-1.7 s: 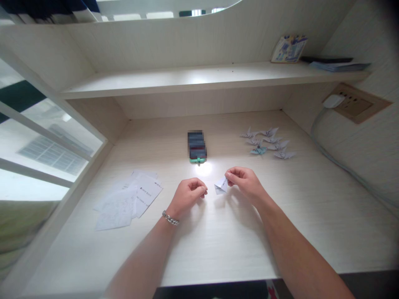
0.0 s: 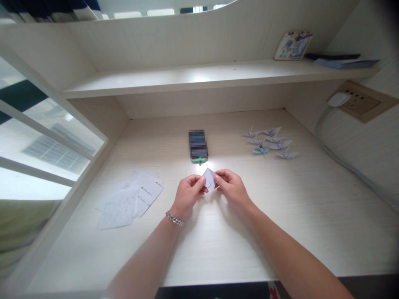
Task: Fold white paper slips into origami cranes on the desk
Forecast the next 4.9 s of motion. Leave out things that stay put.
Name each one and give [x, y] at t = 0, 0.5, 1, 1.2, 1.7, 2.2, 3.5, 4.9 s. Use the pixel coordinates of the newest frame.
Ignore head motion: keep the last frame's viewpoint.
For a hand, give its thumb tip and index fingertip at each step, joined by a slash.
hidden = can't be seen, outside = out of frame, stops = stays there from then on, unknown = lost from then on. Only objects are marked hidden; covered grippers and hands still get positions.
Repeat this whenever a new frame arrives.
partly folded white origami paper: [209, 179] [211, 180] [211, 180] [211, 181] [211, 180] [209, 181] [215, 183] [215, 186]
left hand: [207, 179]/[208, 183] [209, 181]/[211, 182] [210, 181]/[211, 184] [210, 181]/[211, 185] [210, 181]/[210, 183] [209, 181]/[207, 177] [209, 188]/[209, 177] [210, 183]/[208, 181]
right hand: [215, 176]/[214, 176] [218, 177]/[215, 177] [217, 177]/[216, 174] [217, 177]/[215, 177] [219, 178]/[214, 178] [217, 180]/[212, 179] [215, 185]/[219, 179] [215, 185]/[217, 189]

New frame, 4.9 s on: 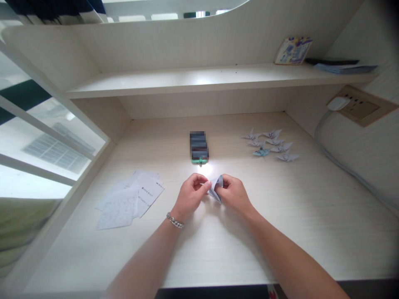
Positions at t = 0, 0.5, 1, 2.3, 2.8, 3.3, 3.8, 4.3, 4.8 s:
partly folded white origami paper: [216, 188] [208, 188] [208, 188] [205, 186] [205, 189] [206, 190] [206, 191] [207, 189] [208, 193]
left hand: [211, 184]/[209, 183] [207, 184]/[211, 181] [209, 186]/[211, 183] [206, 182]/[208, 182] [207, 184]/[207, 179] [209, 184]/[209, 180] [208, 188]/[210, 181] [208, 186]/[212, 183] [210, 192]/[212, 197]
right hand: [216, 186]/[217, 190] [212, 187]/[210, 186] [213, 185]/[209, 183] [212, 182]/[211, 185] [211, 188]/[209, 191] [212, 184]/[210, 187] [211, 187]/[207, 185] stops

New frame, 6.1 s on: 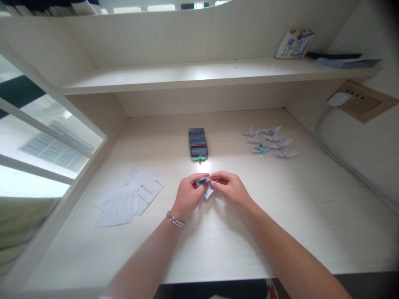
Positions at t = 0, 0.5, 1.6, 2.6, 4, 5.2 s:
partly folded white origami paper: [206, 185] [207, 186] [212, 180] [214, 183] [210, 191] [213, 181]
left hand: [209, 183]/[211, 176] [208, 184]/[210, 174] [208, 181]/[210, 172] [209, 180]/[211, 180] [202, 182]/[204, 180] [209, 182]/[212, 179]
right hand: [212, 183]/[208, 179] [212, 185]/[206, 178] [214, 177]/[210, 176] [213, 181]/[211, 183] [210, 189]/[213, 194] [213, 181]/[210, 180]

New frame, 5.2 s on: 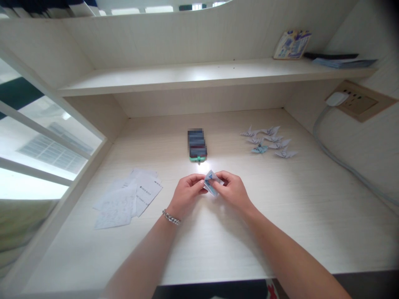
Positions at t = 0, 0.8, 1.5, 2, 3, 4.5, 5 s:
partly folded white origami paper: [212, 182] [210, 184] [209, 181] [209, 181] [209, 187] [212, 198] [211, 198]
left hand: [207, 182]/[210, 180] [207, 184]/[209, 182] [206, 179]/[209, 176] [207, 180]/[209, 176] [209, 183]/[210, 184] [212, 192]/[214, 195] [213, 190]/[213, 194]

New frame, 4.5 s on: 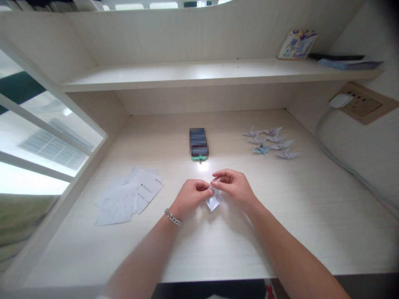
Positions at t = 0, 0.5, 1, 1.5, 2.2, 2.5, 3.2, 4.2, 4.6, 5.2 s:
partly folded white origami paper: [213, 197] [213, 197] [214, 196] [213, 198] [213, 196] [214, 193] [213, 183] [212, 180] [211, 184] [212, 188]
left hand: [214, 192]/[215, 194] [214, 189]/[215, 194] [214, 189]/[215, 193] [214, 190]/[215, 194] [214, 189]/[215, 193] [214, 187]/[216, 187] [211, 183]/[209, 177] [217, 192]/[210, 174] [210, 182]/[209, 178] [210, 184]/[209, 181]

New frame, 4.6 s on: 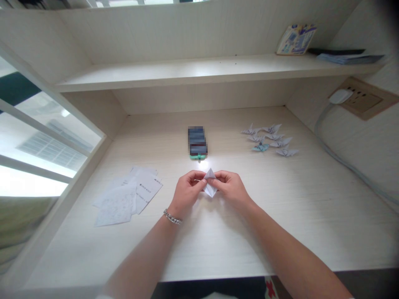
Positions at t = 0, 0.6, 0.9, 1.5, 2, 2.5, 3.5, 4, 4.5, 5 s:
partly folded white origami paper: [210, 183] [210, 187] [211, 185] [211, 189] stops
right hand: [210, 180]/[207, 178] [211, 182]/[209, 181] [211, 184]/[208, 182] [209, 186]/[207, 186] [208, 187]/[207, 188] [208, 189]/[207, 189] [208, 188]/[206, 189] [207, 188]/[206, 191] [208, 188]/[206, 189] [209, 188]/[205, 188]

